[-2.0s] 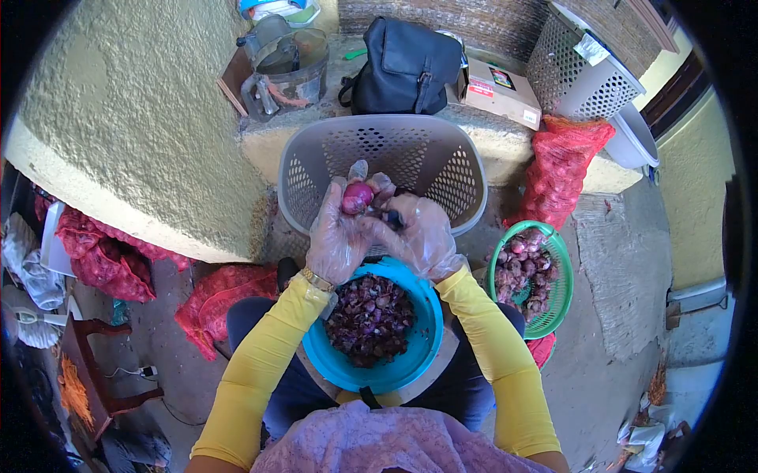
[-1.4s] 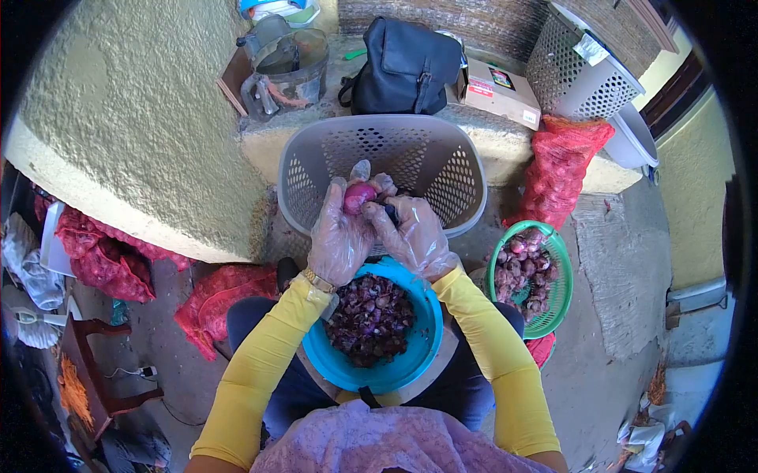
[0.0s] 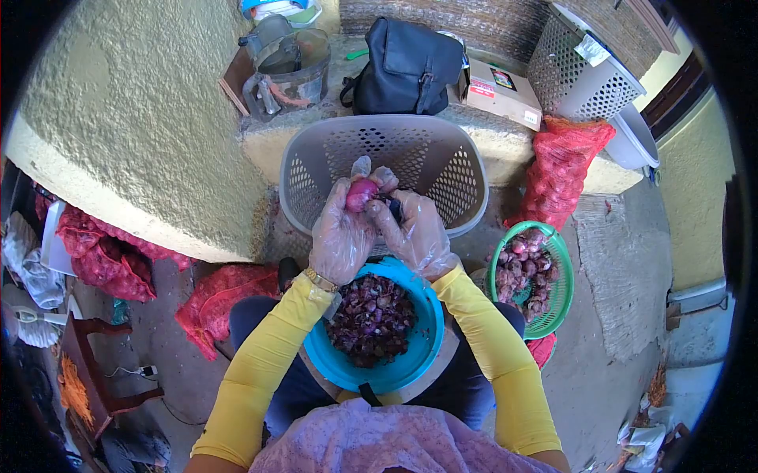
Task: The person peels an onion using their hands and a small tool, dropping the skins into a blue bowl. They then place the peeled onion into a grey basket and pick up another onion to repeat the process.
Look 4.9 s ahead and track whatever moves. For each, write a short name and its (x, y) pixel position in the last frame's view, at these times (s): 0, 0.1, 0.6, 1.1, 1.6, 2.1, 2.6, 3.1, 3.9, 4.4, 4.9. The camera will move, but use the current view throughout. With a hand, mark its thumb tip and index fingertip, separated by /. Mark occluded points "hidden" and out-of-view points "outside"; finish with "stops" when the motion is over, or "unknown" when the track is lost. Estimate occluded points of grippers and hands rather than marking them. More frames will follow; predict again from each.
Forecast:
small dark-handled knife: (393, 207) (395, 207) (393, 209) (381, 225) (394, 200) (394, 210) (386, 237) (382, 252) (413, 211) (417, 203) (411, 220)
left hand: (339, 181)/(367, 174) (338, 182)/(371, 170) (340, 180)/(369, 169) (341, 180)/(366, 173) (340, 182)/(372, 168) (352, 182)/(368, 156) (354, 184)/(372, 166) (333, 177)/(362, 172) (332, 183)/(360, 189) (385, 203)/(388, 191) (393, 215)/(392, 196)
right hand: (370, 209)/(380, 210) (371, 208)/(380, 208) (372, 208)/(380, 212) (361, 232)/(372, 228) (367, 216)/(394, 203) (375, 211)/(387, 210) (369, 247)/(382, 233) (377, 272)/(377, 246) (402, 228)/(410, 216) (416, 220)/(414, 208) (414, 238)/(407, 226)

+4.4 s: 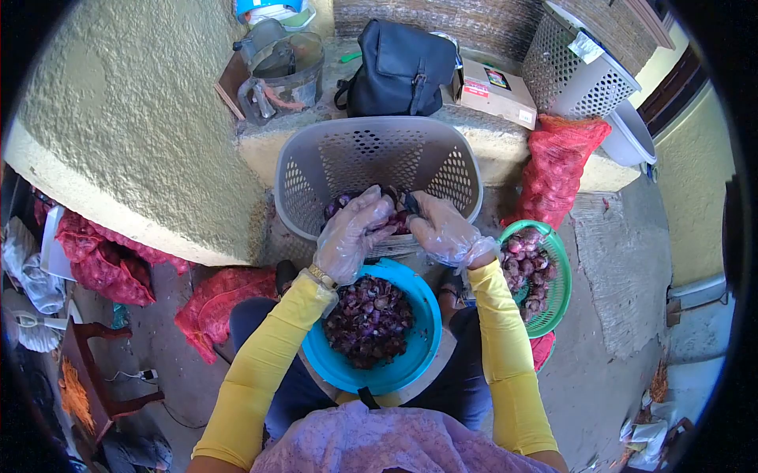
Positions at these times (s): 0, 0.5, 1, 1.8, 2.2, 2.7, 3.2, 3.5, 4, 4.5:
red onion with papery skin: hidden hidden hidden hidden hidden hidden hidden hidden (415, 271) (358, 251)
small dark-handled knife: (410, 203) (403, 221) (467, 261) (472, 299) (542, 263) (528, 266) (510, 264) (493, 261) (438, 255) (425, 244)
left hand: (377, 204)/(381, 192) (386, 216)/(384, 197) (400, 260)/(405, 246) (386, 317)/(394, 299) (391, 318)/(396, 298) (396, 318)/(399, 299) (391, 313)/(393, 295) (393, 309)/(395, 290) (412, 301)/(408, 245) (337, 246)/(364, 226)
right hand: (409, 221)/(407, 209) (407, 238)/(400, 226) (478, 286)/(469, 271) (454, 312)/(470, 301) (531, 261)/(537, 256) (522, 273)/(528, 253) (518, 279)/(520, 272) (526, 275)/(533, 265) (409, 262)/(406, 256) (416, 224)/(399, 245)

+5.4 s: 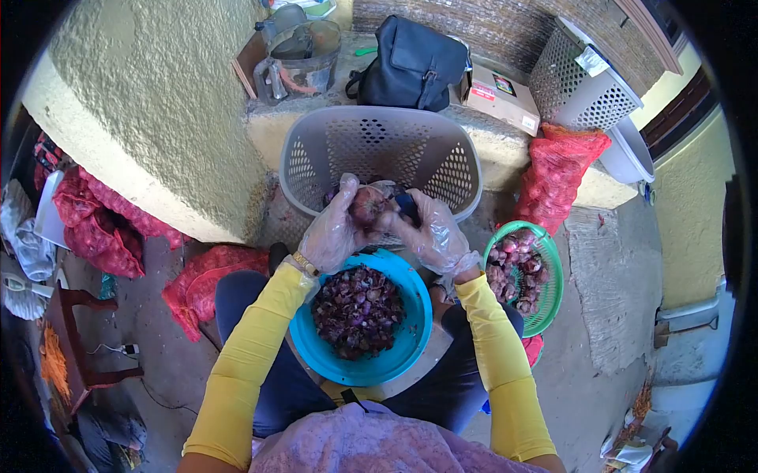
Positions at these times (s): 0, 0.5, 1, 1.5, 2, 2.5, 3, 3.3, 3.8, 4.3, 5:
red onion with papery skin: (368, 207) (376, 212) (373, 221) (371, 235) (370, 235) (367, 218) (362, 215) (354, 213) (356, 217) stops
small dark-handled knife: (404, 203) (404, 209) (398, 219) (393, 227) (388, 231) (383, 227) (381, 224) (375, 224) (373, 226) (378, 224) (382, 220)
left hand: (347, 175)/(387, 189) (364, 185)/(400, 195) (363, 184)/(394, 211) (375, 197)/(394, 229) (374, 203)/(386, 230) (353, 191)/(376, 207) (345, 180)/(385, 195) (323, 184)/(368, 180) (344, 187)/(376, 186) (350, 184)/(379, 196) (345, 182)/(379, 197)
right hand: (387, 220)/(395, 205) (378, 234)/(381, 208) (371, 247)/(390, 217) (369, 258)/(397, 224) (363, 258)/(387, 230) (357, 239)/(369, 222) (358, 238)/(375, 217) (349, 235)/(367, 226) (351, 233)/(365, 221) (353, 238)/(373, 224) (358, 231)/(366, 212)

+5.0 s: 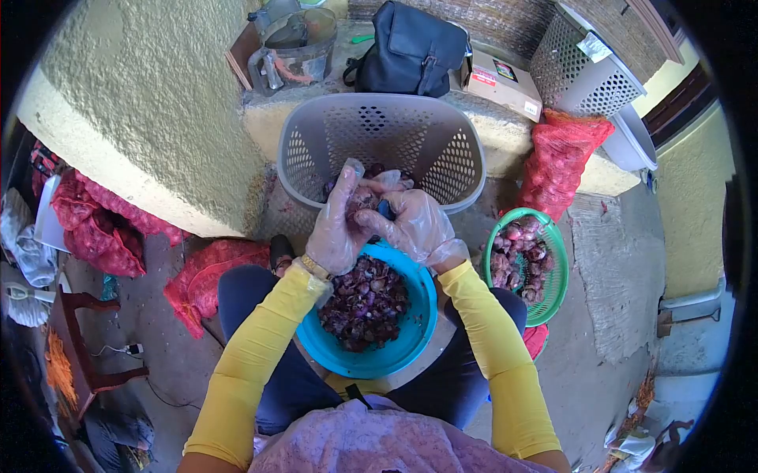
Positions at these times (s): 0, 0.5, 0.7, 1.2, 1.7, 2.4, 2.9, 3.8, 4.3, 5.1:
red onion with papery skin: (362, 205) (349, 207) (352, 206) (350, 207) (372, 192) (362, 205) (354, 202) (375, 223) (375, 218) (369, 202)
small dark-handled knife: (384, 209) (367, 217) (373, 209) (369, 215) hidden hidden (397, 245) (403, 205) (407, 214) (404, 215)
left hand: (344, 171)/(380, 185) (330, 180)/(364, 174) (332, 169)/(369, 168) (326, 174)/(365, 173) (375, 188)/(382, 176) (376, 229)/(374, 173) (358, 221)/(365, 181) (374, 217)/(389, 206) (380, 231)/(396, 204) (371, 218)/(378, 175)
right hand: (359, 221)/(367, 201) (343, 221)/(360, 218) (351, 212)/(353, 216) (343, 217)/(358, 218) (384, 197)/(380, 212) (374, 201)/(371, 224) (387, 262)/(410, 255) (384, 247)/(399, 206) (388, 236)/(393, 217) (377, 243)/(400, 218)

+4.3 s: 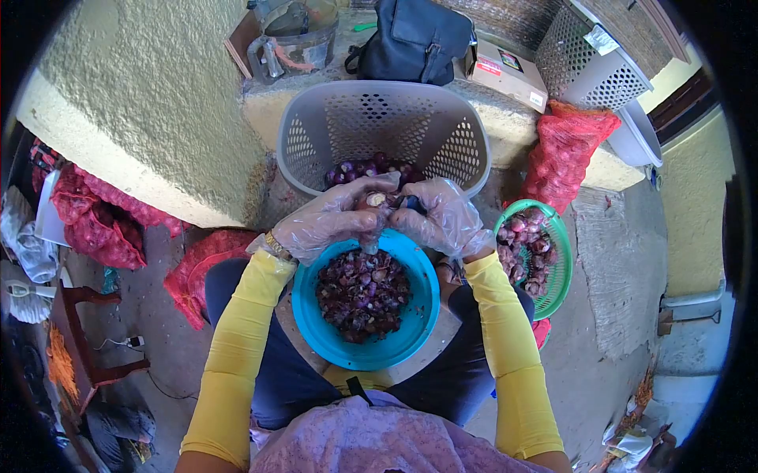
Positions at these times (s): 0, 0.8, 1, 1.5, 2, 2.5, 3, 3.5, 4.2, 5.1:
red onion with papery skin: (377, 207) (371, 190) (374, 192) (373, 191) (371, 193) (372, 190) (376, 195) (376, 199) (375, 197) (362, 183)
small dark-handled knife: (410, 203) (407, 204) (408, 194) (409, 196) (408, 203) (396, 225) (415, 194) (409, 204) (401, 216) (389, 230)
left hand: (381, 220)/(398, 192) (372, 206)/(380, 162) (377, 215)/(390, 168) (377, 217)/(390, 168) (374, 217)/(386, 174) (370, 200)/(379, 170) (369, 189)/(386, 176) (360, 186)/(394, 176) (375, 192)/(387, 177) (347, 166)/(372, 149)
right hand: (390, 226)/(396, 206) (379, 233)/(403, 207) (380, 223)/(407, 191) (383, 221)/(405, 198) (385, 215)/(399, 212) (376, 243)/(400, 224) (385, 222)/(406, 188) (380, 223)/(391, 212) (376, 232)/(403, 215) (375, 254)/(387, 224)

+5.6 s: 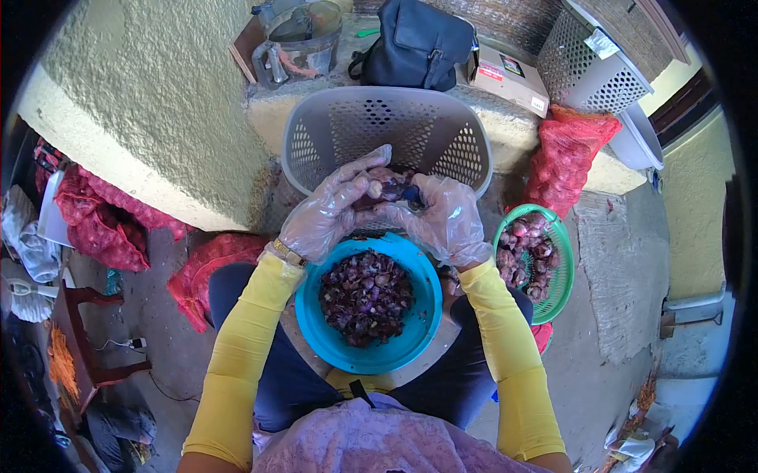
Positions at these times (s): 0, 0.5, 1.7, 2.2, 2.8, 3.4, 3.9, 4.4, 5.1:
red onion with papery skin: (379, 188) (377, 188) (370, 192) (374, 204) (374, 207) (371, 211) (369, 210) (364, 196) (375, 200)
small dark-handled knife: (409, 193) (408, 195) (400, 217) (408, 202) (403, 209) (406, 205) (402, 210) (384, 234) (407, 199)
left hand: (367, 179)/(383, 157) (367, 185)/(376, 162) (365, 177)/(374, 168) (369, 179)/(388, 180) (371, 182)/(390, 185) (370, 179)/(393, 192) (367, 180)/(388, 197) (359, 172)/(384, 189) (366, 176)/(388, 178)
right hand: (382, 216)/(399, 186) (384, 213)/(415, 198) (377, 236)/(403, 214) (381, 233)/(399, 194) (379, 231)/(394, 201) (381, 234)/(394, 196) (380, 228)/(389, 205) (372, 252)/(390, 224) (379, 222)/(400, 195)

